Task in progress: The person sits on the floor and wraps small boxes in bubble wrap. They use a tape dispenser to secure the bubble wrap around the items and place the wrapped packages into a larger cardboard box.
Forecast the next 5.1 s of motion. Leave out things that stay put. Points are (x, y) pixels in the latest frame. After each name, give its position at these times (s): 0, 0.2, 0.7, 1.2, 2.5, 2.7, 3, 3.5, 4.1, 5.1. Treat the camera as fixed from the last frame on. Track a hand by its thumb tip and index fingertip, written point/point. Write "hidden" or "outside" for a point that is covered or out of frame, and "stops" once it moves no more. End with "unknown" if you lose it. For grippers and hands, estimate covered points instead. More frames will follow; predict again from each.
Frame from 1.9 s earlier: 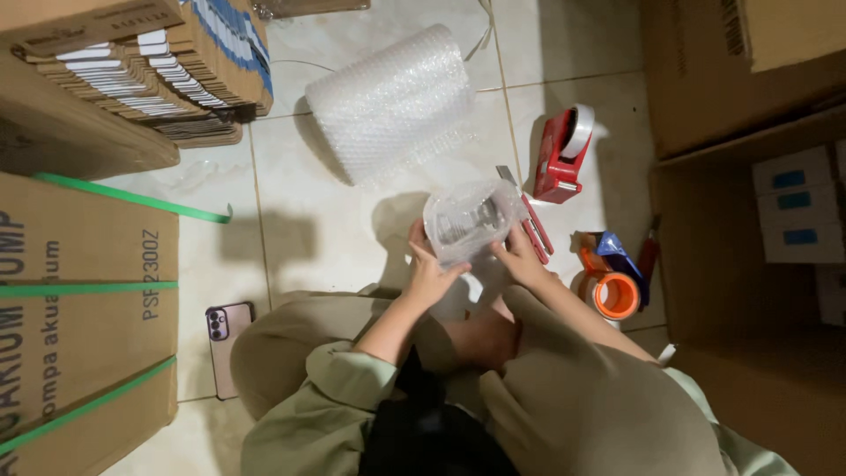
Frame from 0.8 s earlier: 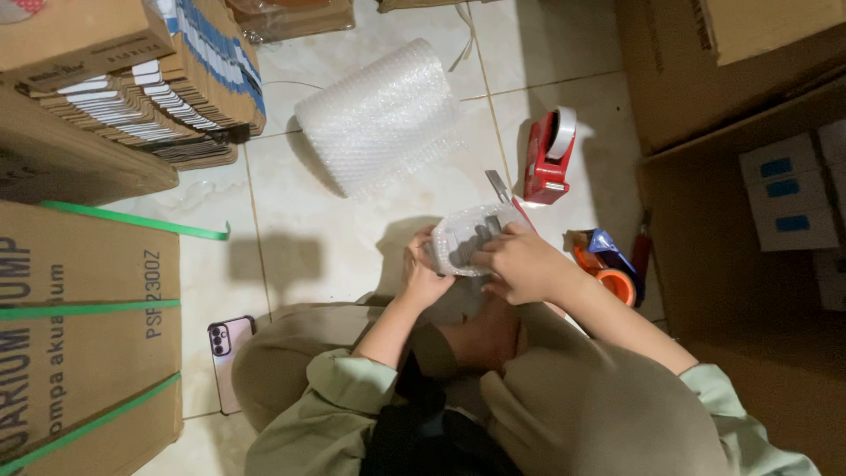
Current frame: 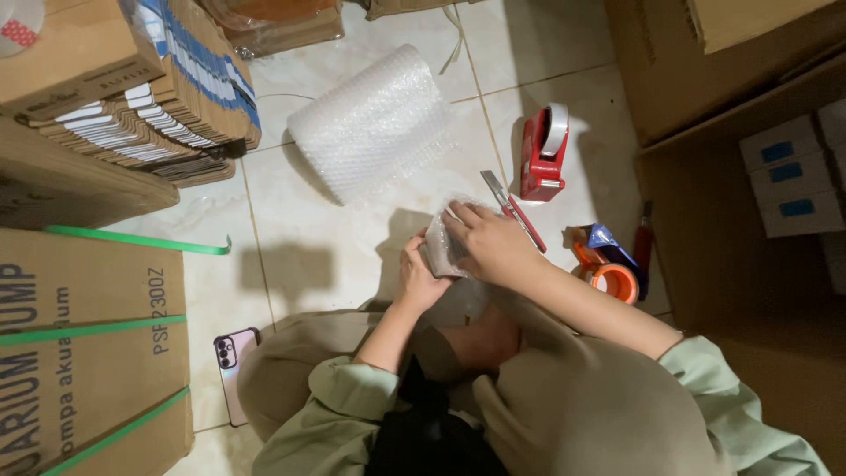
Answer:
small bubble-wrapped box: (455, 241) (469, 238) (465, 240) (462, 235) (463, 242) (465, 242) (465, 240) (464, 241) (461, 239) (470, 256)
left hand: (456, 276)/(423, 246) (462, 270)/(427, 247) (469, 274)/(444, 242) (465, 243)/(451, 239) (462, 265)/(467, 241) (459, 267)/(469, 250) (458, 266)/(471, 255) (455, 265)/(471, 256) (459, 262)/(470, 267) (442, 253)/(425, 233)
right hand: (462, 266)/(445, 220) (519, 243)/(496, 219) (491, 263)/(487, 230) (473, 230)/(483, 228) (474, 255)/(479, 254) (508, 223)/(509, 217) (554, 169)/(553, 176) (518, 210)/(515, 215) (460, 245)/(470, 259) (499, 238)/(500, 244)

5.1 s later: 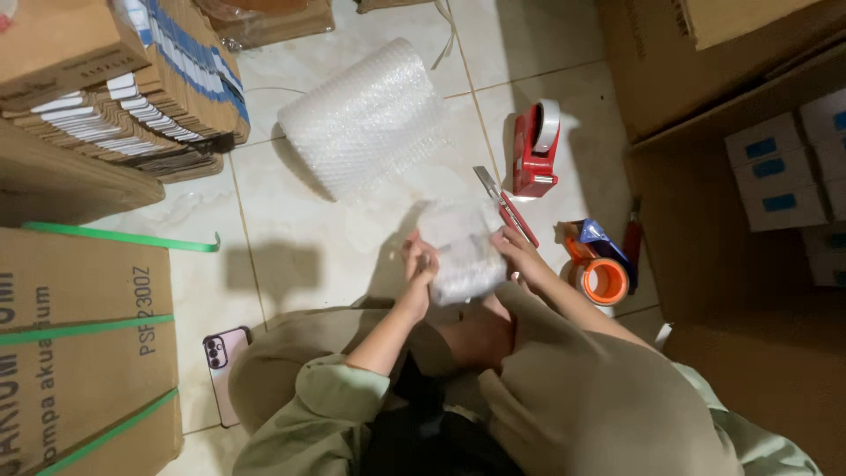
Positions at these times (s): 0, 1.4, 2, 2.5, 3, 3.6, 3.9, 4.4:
small bubble-wrapped box: (463, 251) (466, 253) (461, 226) (451, 237) (457, 249) stops
left hand: (435, 249)/(418, 229) (462, 289)/(430, 230) (456, 252)/(436, 223) (452, 246)/(438, 245) (453, 250)/(449, 238) (458, 258)/(462, 235) (450, 257)/(466, 246) (451, 265)/(469, 258)
right hand: (491, 233)/(492, 240) (471, 290)/(456, 238) (483, 247)/(488, 203) (463, 240)/(460, 226) (468, 247)/(472, 234) (473, 240)/(477, 244) (485, 238)/(485, 241) (545, 164)/(545, 172)

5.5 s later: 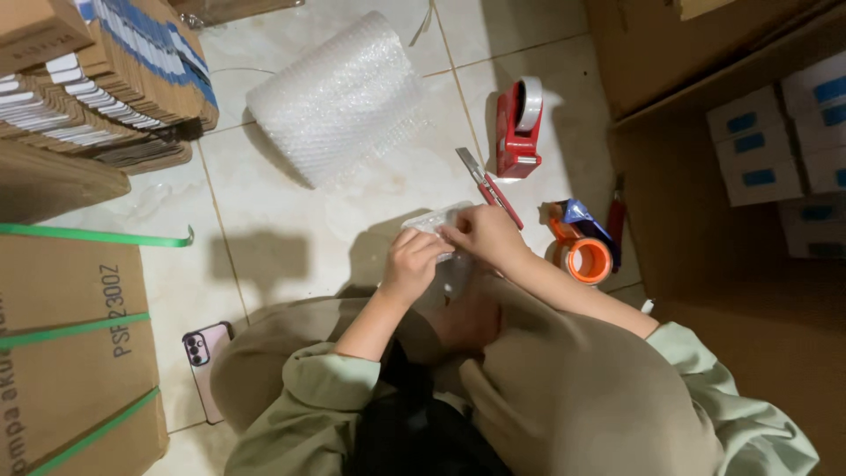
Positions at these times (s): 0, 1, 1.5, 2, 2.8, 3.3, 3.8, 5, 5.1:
small bubble-wrapped box: (440, 230) (443, 239) (446, 244) (401, 238) (380, 225) (370, 216) (374, 226) (353, 219) (353, 218)
blue and orange handheld tape dispenser: (582, 243) (574, 249) (493, 253) (466, 249) (444, 242) (427, 235) (440, 250) (405, 237) (404, 237)
left hand: (439, 242)/(453, 251) (427, 230)/(432, 217) (437, 234)/(441, 228) (393, 256)/(387, 205) (417, 260)/(420, 211) (410, 266)/(419, 197) (362, 240)/(359, 188) (343, 232)/(335, 182) (344, 231)/(335, 180)
right hand: (442, 234)/(463, 236) (585, 260)/(595, 247) (503, 285)/(480, 247) (484, 282)/(451, 231) (461, 278)/(435, 224) (447, 263)/(419, 217) (457, 278)/(431, 235) (424, 266)/(395, 228) (432, 265)/(394, 225)

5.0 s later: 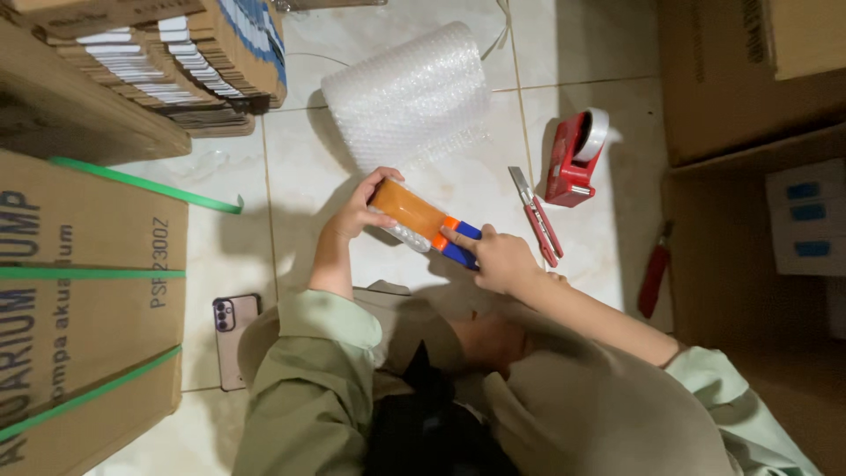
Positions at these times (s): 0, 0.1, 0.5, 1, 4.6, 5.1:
small bubble-wrapped box: (408, 217) (409, 216) (410, 206) (460, 229) outside outside
blue and orange handheld tape dispenser: (461, 243) (460, 242) (564, 245) (614, 271) stops
left hand: (397, 228)/(398, 178) (398, 227)/(398, 176) (391, 211)/(384, 161) (460, 248)/(439, 182) unknown
right hand: (471, 275)/(448, 233) (477, 275)/(447, 230) (564, 258)/(561, 211) (483, 293)/(462, 227) outside unknown

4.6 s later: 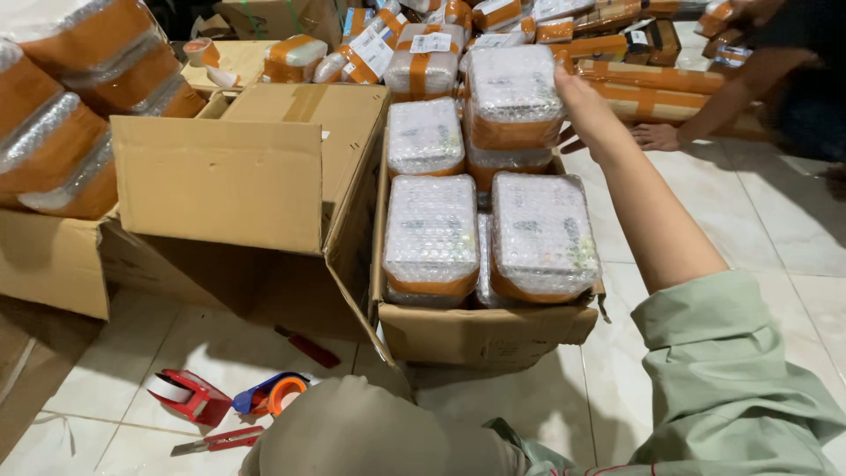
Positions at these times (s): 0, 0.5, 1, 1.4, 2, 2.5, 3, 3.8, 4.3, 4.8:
right hand: (556, 68)/(557, 74) (564, 60)/(563, 61) (417, 124)/(419, 88) (218, 347)/(199, 304) outside outside outside outside (278, 252)/(287, 230) (307, 200)/(341, 186)

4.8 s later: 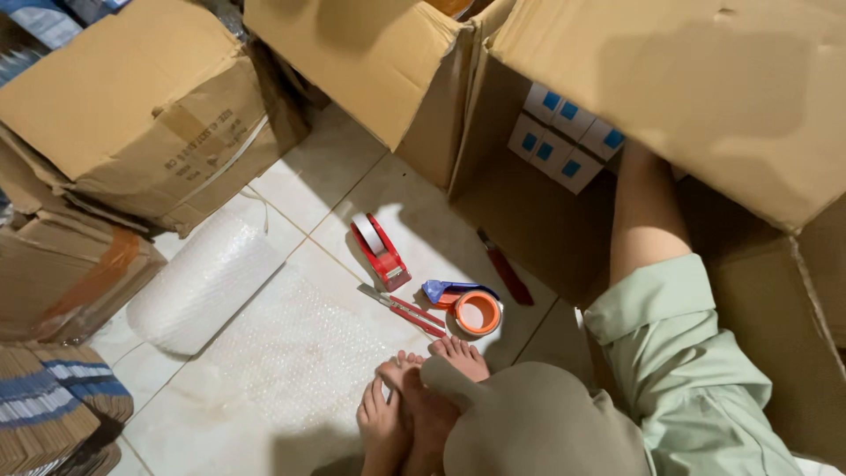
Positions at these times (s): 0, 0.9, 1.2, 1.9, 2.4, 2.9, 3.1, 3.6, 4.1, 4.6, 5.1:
small white printed product box: hidden (623, 158) (478, 232) (342, 368) (289, 352) (283, 351) (283, 352) (285, 356) stops
left hand: (408, 403)/(397, 380) (402, 406)/(393, 380) (402, 420)/(393, 388) (370, 405)/(324, 400) (298, 388)/(259, 379) (291, 390)/(261, 380) (290, 393)/(260, 383) (292, 394)/(262, 386) (295, 394)/(265, 387) (292, 395)/(265, 387) (360, 442)/(345, 416)
right hand: (639, 112)/(701, 116) (603, 140)/(680, 173) (477, 239)/(512, 195) (365, 367)/(369, 340) (317, 351)/(321, 331) (304, 359)/(307, 333) (304, 361)/(308, 335) (305, 365)/(310, 339) (302, 367)/(307, 342) (301, 366)/(307, 340) (358, 436)/(346, 409)

